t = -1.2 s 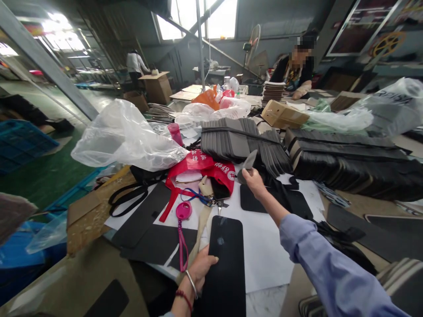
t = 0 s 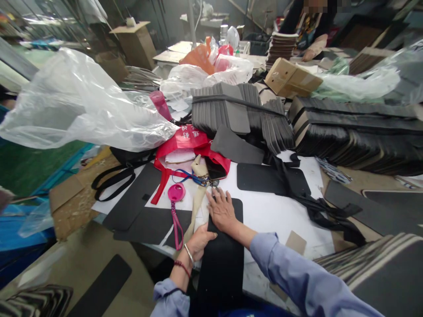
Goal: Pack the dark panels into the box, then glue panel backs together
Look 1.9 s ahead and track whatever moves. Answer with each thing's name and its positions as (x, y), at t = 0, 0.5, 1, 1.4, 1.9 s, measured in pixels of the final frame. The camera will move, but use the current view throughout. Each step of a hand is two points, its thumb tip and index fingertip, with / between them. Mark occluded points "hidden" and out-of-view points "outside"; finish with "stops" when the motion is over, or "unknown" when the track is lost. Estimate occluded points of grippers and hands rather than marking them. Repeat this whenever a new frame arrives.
right hand: (210, 204)/(208, 191) (217, 193)/(212, 183) (219, 197)/(225, 196) (222, 196)/(226, 195) (223, 195)/(226, 194)

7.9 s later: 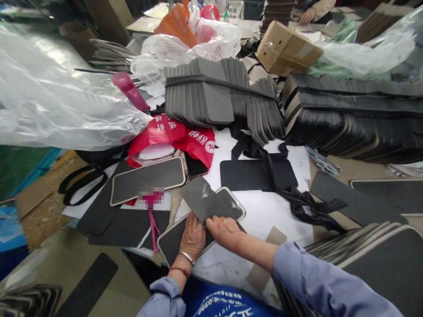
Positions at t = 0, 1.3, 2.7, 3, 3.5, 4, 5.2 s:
glue-spotted dark panel with beige edge: (188, 236) (194, 233) (191, 233) (195, 229) (196, 228) (191, 231) (190, 231)
thin grey sheet: (208, 201) (276, 160) (242, 199) (296, 234) (249, 174) (250, 158) (250, 158)
left hand: (201, 226)/(204, 215) (214, 226)/(216, 216) (228, 224)/(225, 207) (230, 227)/(225, 207) (228, 225)/(226, 207) (218, 220)/(217, 204) (214, 220)/(214, 208)
right hand: (213, 225)/(212, 226) (287, 199)/(274, 181) (252, 221)/(240, 213) (279, 205)/(261, 199) (252, 155)/(249, 162) (215, 203)/(213, 189) (230, 205)/(227, 189)

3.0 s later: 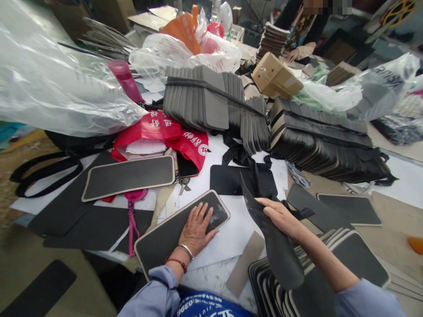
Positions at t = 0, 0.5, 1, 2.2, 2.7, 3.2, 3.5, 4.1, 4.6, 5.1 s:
thin grey sheet: (274, 238) (237, 180) (239, 166) stops
left hand: (215, 230)/(212, 210) (214, 229)/(214, 210) (204, 223)/(206, 206) (200, 222)/(202, 210) (179, 229)/(180, 217) (136, 269)/(140, 272) (144, 266)/(147, 268) (144, 267)/(147, 268) (144, 268)/(148, 270) (146, 266)/(145, 277)
right hand: (263, 209)/(247, 203) (244, 161)/(240, 168) (203, 206)/(202, 192) (217, 208)/(216, 193) (226, 212)/(226, 208) (221, 211)/(226, 209) stops

